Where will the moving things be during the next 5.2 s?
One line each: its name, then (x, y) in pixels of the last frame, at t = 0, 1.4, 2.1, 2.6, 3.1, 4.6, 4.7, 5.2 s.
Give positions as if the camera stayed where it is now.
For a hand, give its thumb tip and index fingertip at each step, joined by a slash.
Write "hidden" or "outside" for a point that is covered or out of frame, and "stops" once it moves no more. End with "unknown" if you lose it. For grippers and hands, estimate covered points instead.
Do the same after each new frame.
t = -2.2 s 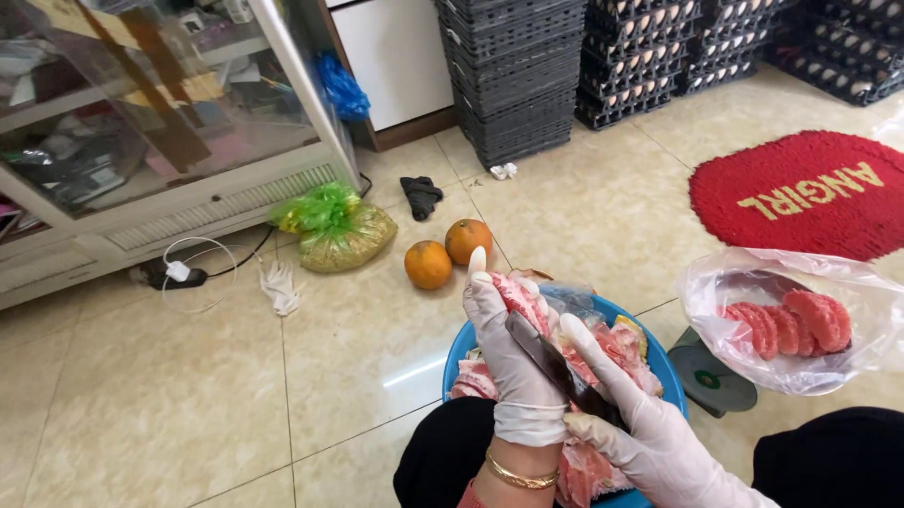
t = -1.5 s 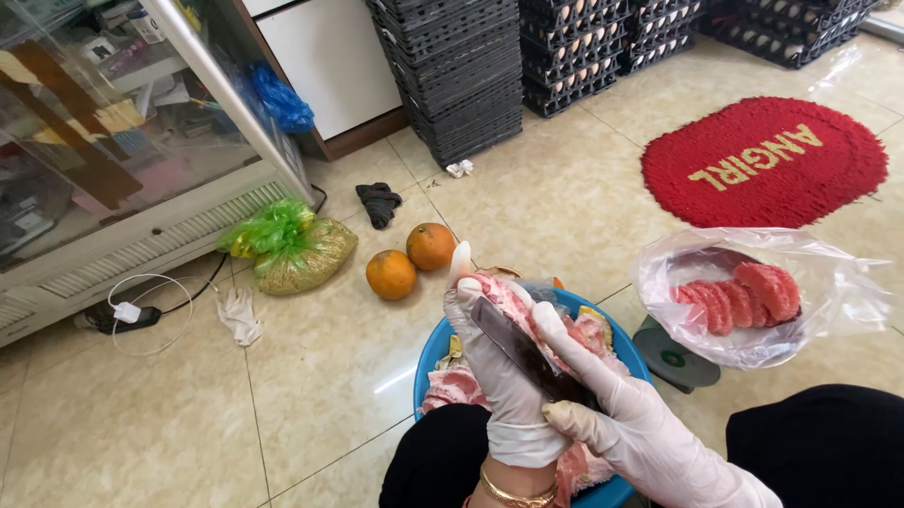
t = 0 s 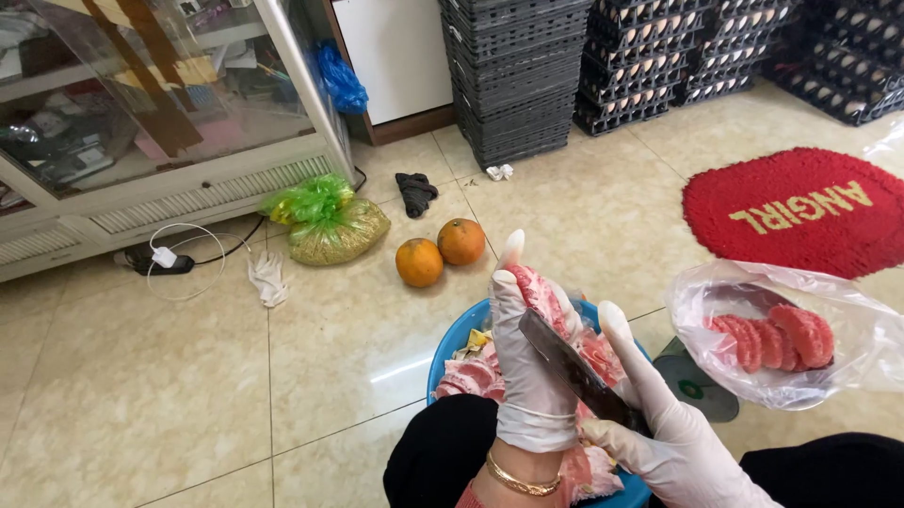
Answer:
wooden-handled knife: (605, 401) (605, 377) (739, 324) (616, 388) (598, 372) (587, 379) (589, 378) (595, 370)
pink pomelo segment: (541, 306) (561, 306) (581, 322) (568, 305) (585, 315) (564, 316) (564, 318) (578, 320)
left hand: (502, 277)/(519, 233) (540, 291)/(547, 254) (556, 275)/(574, 237) (543, 282)/(541, 238) (564, 306)/(541, 256) (521, 296)/(525, 254) (520, 297)/(530, 255) (533, 301)/(558, 256)
right hand: (584, 434)/(606, 324) (594, 414)/(578, 317) (713, 320)/(677, 275) (597, 426)/(609, 310) (576, 407)/(588, 296) (565, 409)/(574, 311) (563, 407)/(576, 306) (575, 408)/(589, 304)

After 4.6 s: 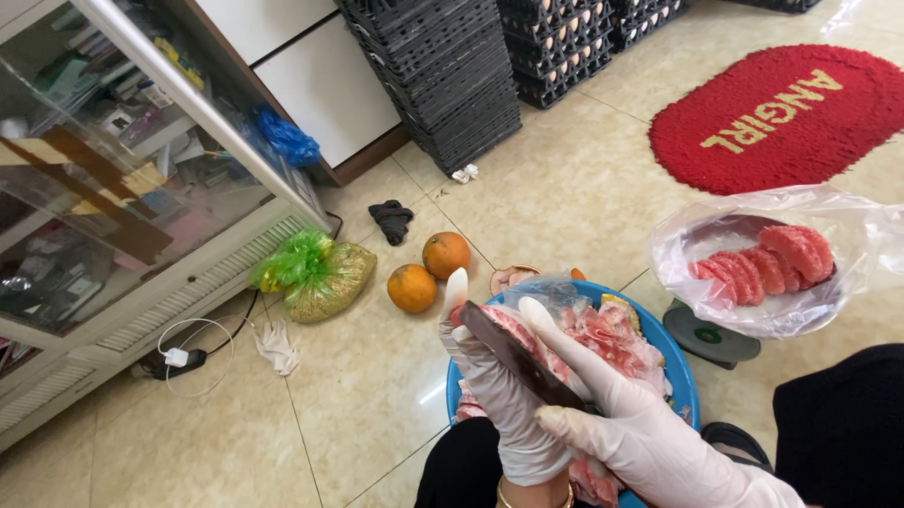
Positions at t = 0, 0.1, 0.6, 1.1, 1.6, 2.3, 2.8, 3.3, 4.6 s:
wooden-handled knife: (554, 391) (552, 391) (553, 383) (581, 379) (651, 376) (799, 286) (632, 370) (579, 396) (670, 356)
pink pomelo segment: (516, 333) (517, 334) (528, 335) (531, 342) (555, 355) (514, 351) (511, 346) (518, 343) (570, 370)
left hand: (465, 328)/(465, 279) (465, 328)/(470, 279) (475, 332)/(495, 274) (500, 311)/(513, 277) (533, 309)/(557, 276) (491, 316)/(515, 280) (479, 316)/(494, 270) (496, 318)/(494, 279) (563, 345)/(584, 320)
right hand: (538, 429)/(526, 323) (535, 428)/(524, 319) (547, 426)/(534, 315) (580, 417)/(548, 343) (639, 391)/(580, 349) (754, 279)/(667, 227) (613, 396)/(584, 301) (564, 432)/(553, 322) (666, 373)/(596, 332)

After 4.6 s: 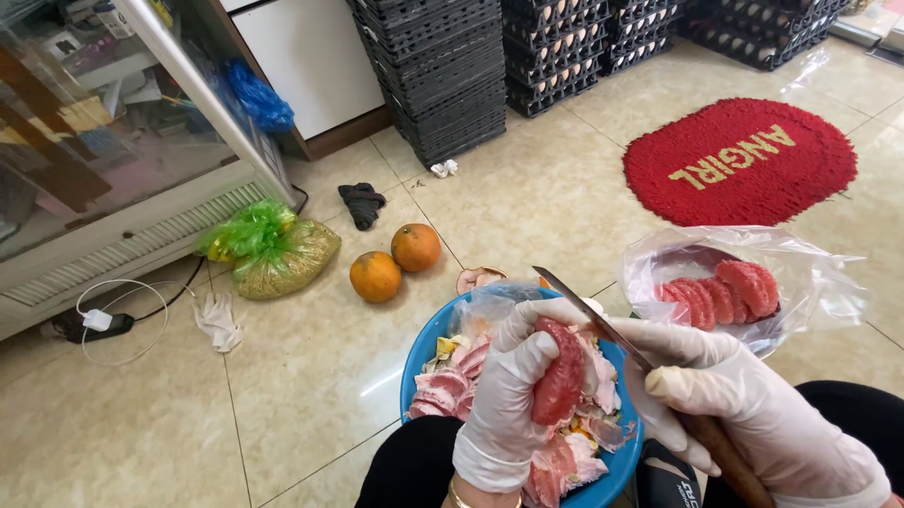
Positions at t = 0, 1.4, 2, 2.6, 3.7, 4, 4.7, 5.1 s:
wooden-handled knife: (647, 367) (591, 414) (574, 401) (588, 411) (588, 411) (588, 411) (588, 411) (576, 397)
pink pomelo segment: (558, 371) (483, 344) (490, 343) (587, 329) (724, 269) (733, 270) (737, 279) (739, 284)
left hand: (555, 345)/(576, 323) (448, 296)/(491, 266) (442, 307)/(477, 272) (572, 313)/(514, 253) (538, 293)/(491, 249) (520, 295)/(479, 252) (440, 321)/(425, 296) (480, 375)/(488, 378)
right hand: (656, 382)/(584, 336) (574, 396)/(583, 388) (551, 390)/(538, 360) (597, 337)/(583, 303) (731, 272)/(741, 270) (743, 271)/(731, 254) (676, 314)/(665, 274) (595, 436)/(571, 365)

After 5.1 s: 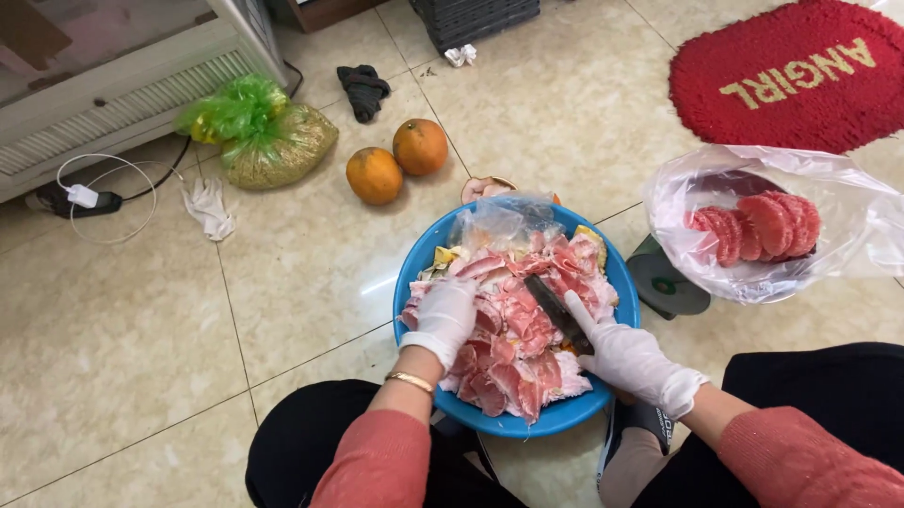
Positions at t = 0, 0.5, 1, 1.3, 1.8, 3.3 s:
wooden-handled knife: (568, 325) (576, 327) (631, 365) (607, 395) (546, 364) (551, 316)
pink pomelo segment with pale membrane: hidden hidden (485, 264) (490, 284) (472, 279) (492, 291)
left hand: (473, 294)/(480, 297) (491, 304)/(486, 304) (477, 265)/(485, 239) (473, 250)/(495, 243) (446, 244)/(466, 241) (479, 249)/(500, 259)
right hand: (581, 363)/(569, 293) (580, 359)/(573, 300) (648, 333)/(604, 364) (605, 388)/(580, 317) (530, 389)/(532, 312) (539, 323)/(523, 286)

